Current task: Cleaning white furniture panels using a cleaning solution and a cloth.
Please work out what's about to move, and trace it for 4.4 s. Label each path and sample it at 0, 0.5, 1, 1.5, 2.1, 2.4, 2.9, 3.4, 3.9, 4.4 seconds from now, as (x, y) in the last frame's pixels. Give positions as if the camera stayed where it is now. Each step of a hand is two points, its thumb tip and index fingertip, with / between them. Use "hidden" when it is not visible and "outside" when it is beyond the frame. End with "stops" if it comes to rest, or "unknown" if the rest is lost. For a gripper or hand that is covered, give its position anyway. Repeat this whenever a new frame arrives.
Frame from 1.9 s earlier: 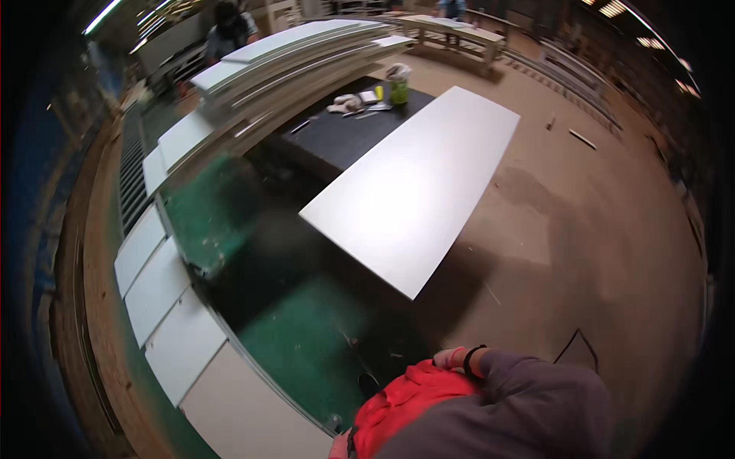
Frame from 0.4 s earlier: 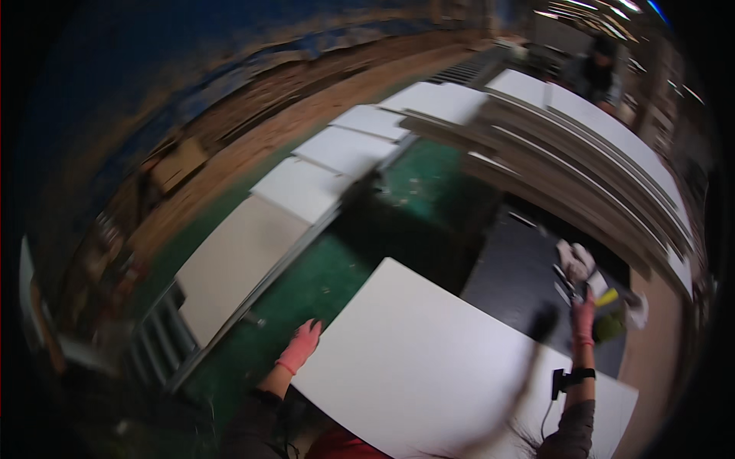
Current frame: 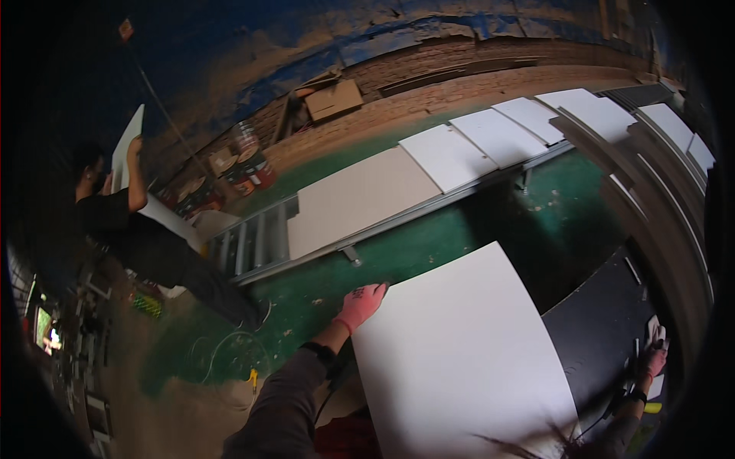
small crumpled beige rag: (655, 333) (646, 353) (520, 387) (300, 339) (360, 275) (357, 293) hidden (413, 365) outside hidden
left hand: (379, 290)/(374, 293) (364, 295)/(379, 284) (354, 288)/(367, 288) (283, 287)/(288, 283) (306, 304)/(310, 292) (313, 269)/(317, 253) (399, 271)/(403, 273) (389, 257)/(396, 250) (412, 288)/(421, 272) (533, 401)/(541, 386)
right hand: (652, 337)/(660, 329) (643, 380)/(656, 363) (488, 405)/(521, 391) (308, 352)/(304, 334) (377, 292)/(374, 289) (336, 328)/(339, 308) unknown

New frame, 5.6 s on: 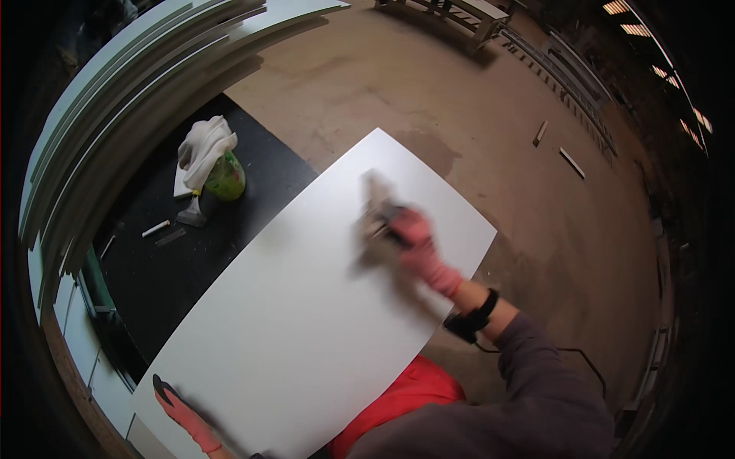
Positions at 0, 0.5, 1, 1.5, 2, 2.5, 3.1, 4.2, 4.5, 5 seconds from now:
small crumpled beige rag: (377, 216) (422, 143) (399, 282) (497, 200) (357, 133) (315, 178) (190, 445) outside (192, 451) (104, 302)
left hand: (164, 387)/(156, 377) (191, 302)/(181, 297) (171, 294)/(160, 287) (207, 373)/(189, 369) (279, 441)/(261, 445) (290, 443)/(270, 450) outside outside outside outside
right hand: (401, 240)/(397, 228) (421, 169)/(419, 160) (440, 287)/(438, 283) (501, 225)/(504, 210) (372, 149)/(368, 132) (338, 196)/(322, 177) (210, 445)/(195, 446) outside (193, 448)/(190, 452) (112, 307)/(104, 301)

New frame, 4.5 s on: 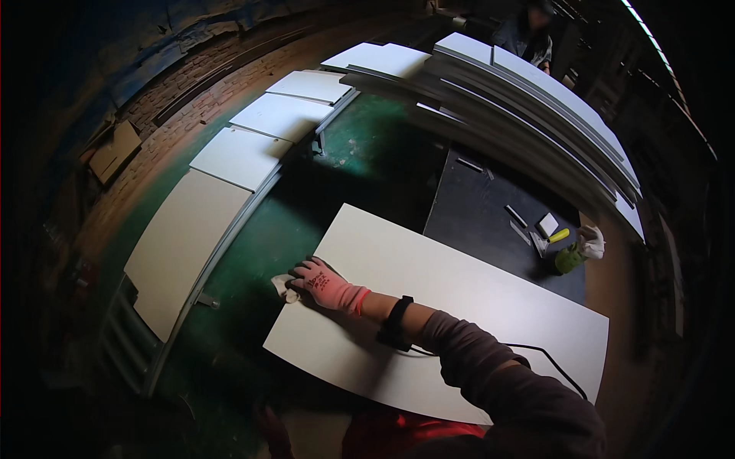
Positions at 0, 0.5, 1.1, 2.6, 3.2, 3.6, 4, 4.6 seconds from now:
small crumpled beige rag: (287, 287) (421, 169) (477, 201) stops
larger folded white cloth: (591, 242) (591, 242) (586, 237) (534, 363) (549, 332) (497, 353) (586, 323) (565, 347)
left hand: (264, 415)/(253, 406) (242, 433)/(231, 427) (288, 342)/(275, 322) (538, 342)/(542, 346) (499, 324)/(486, 306) (507, 264)/(494, 247) (549, 266)/(536, 232) (566, 248)/(562, 235)
right hand: (299, 291)/(286, 285) (426, 180)/(424, 169) (577, 257)/(584, 232) (544, 354)/(534, 325) (555, 334)/(536, 333) (489, 369)/(496, 342) (579, 323)/(592, 315) (549, 355)/(564, 337)

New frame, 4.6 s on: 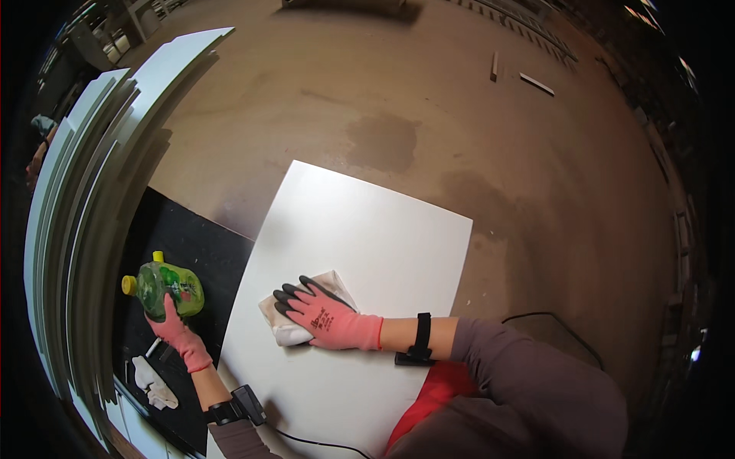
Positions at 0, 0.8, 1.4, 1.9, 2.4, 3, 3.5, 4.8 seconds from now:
larger folded white cloth: (303, 310) (418, 258) (368, 272) (348, 281) (299, 348) (403, 225) (406, 194) (376, 198)
green plastic bottle with yellow cap: (168, 289) (333, 396) (320, 403) (322, 407) (282, 428) (183, 382) (164, 362) (165, 369)
left hand: (164, 296)/(151, 293) (335, 380)/(331, 369) (328, 390)/(310, 386) (334, 412)/(307, 401) (296, 438)/(263, 423) (193, 379)/(171, 381) (167, 361)/(151, 363) (225, 344)/(210, 341)
right hand: (310, 337)/(288, 301) (412, 281)/(409, 248) (369, 293)/(362, 269) (352, 302)/(336, 276) (311, 368)/(286, 351) (396, 249)/(401, 225) (403, 214)/(404, 195) (361, 214)/(368, 188)

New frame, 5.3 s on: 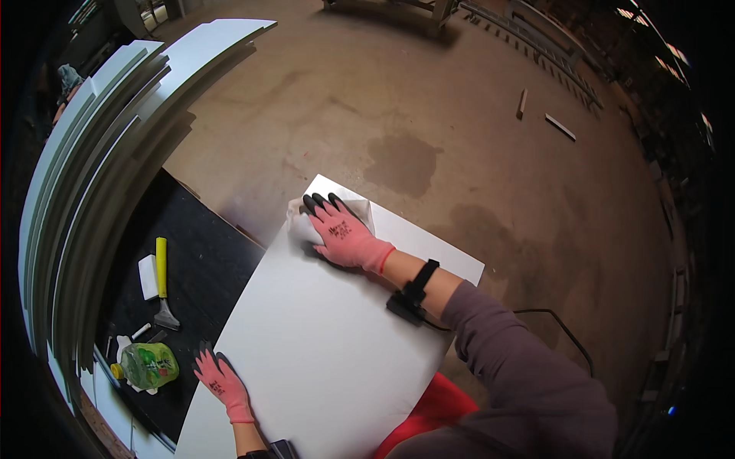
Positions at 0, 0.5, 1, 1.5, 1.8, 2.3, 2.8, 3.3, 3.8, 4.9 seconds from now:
larger folded white cloth: (324, 221) (314, 210) (250, 321) (244, 296) (186, 415) outside outside outside outside (228, 395)
left hand: (220, 359)/(206, 349) (223, 360)/(209, 349) (191, 450)/(179, 439) outside outside outside outside outside outside outside
right hand: (316, 247)/(313, 213) (291, 234)/(297, 203) (255, 342)/(242, 316) (257, 315)/(247, 288) (197, 425)/(178, 411) outside outside outside outside (230, 410)/(228, 396)

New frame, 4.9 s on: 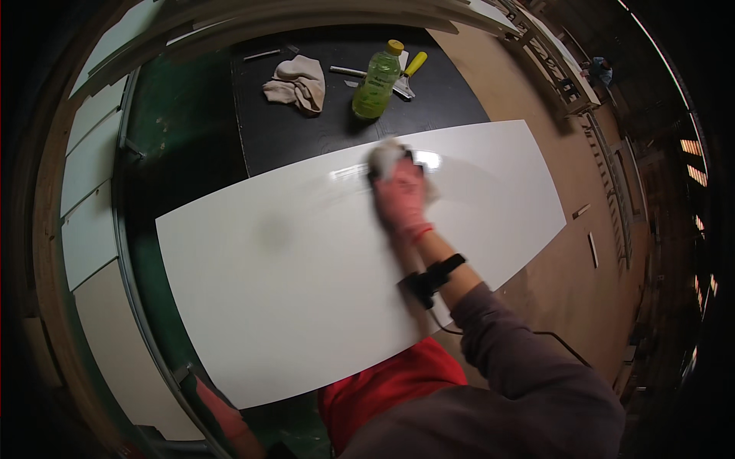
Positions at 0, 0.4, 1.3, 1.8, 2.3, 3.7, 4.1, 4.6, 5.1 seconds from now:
larger folded white cloth: (399, 170) (185, 266) (275, 337) (331, 276) (277, 355) (526, 255) (335, 377) (388, 342) (325, 363)
left hand: (214, 381)/(197, 367) (214, 374)/(208, 364) (210, 366)/(203, 355) (217, 366)/(206, 356) (204, 363)/(202, 352) (189, 366)/(192, 354) (192, 369)/(207, 358) (205, 380)/(199, 364) (176, 405)/(191, 390)
right hand: (375, 187)/(389, 173) (175, 294)/(170, 259) (268, 358)/(258, 329) (321, 296)/(328, 262) (278, 373)/(260, 355) (488, 268)/(501, 254) (336, 404)/(327, 382) (389, 362)/(393, 334) (319, 388)/(302, 363)

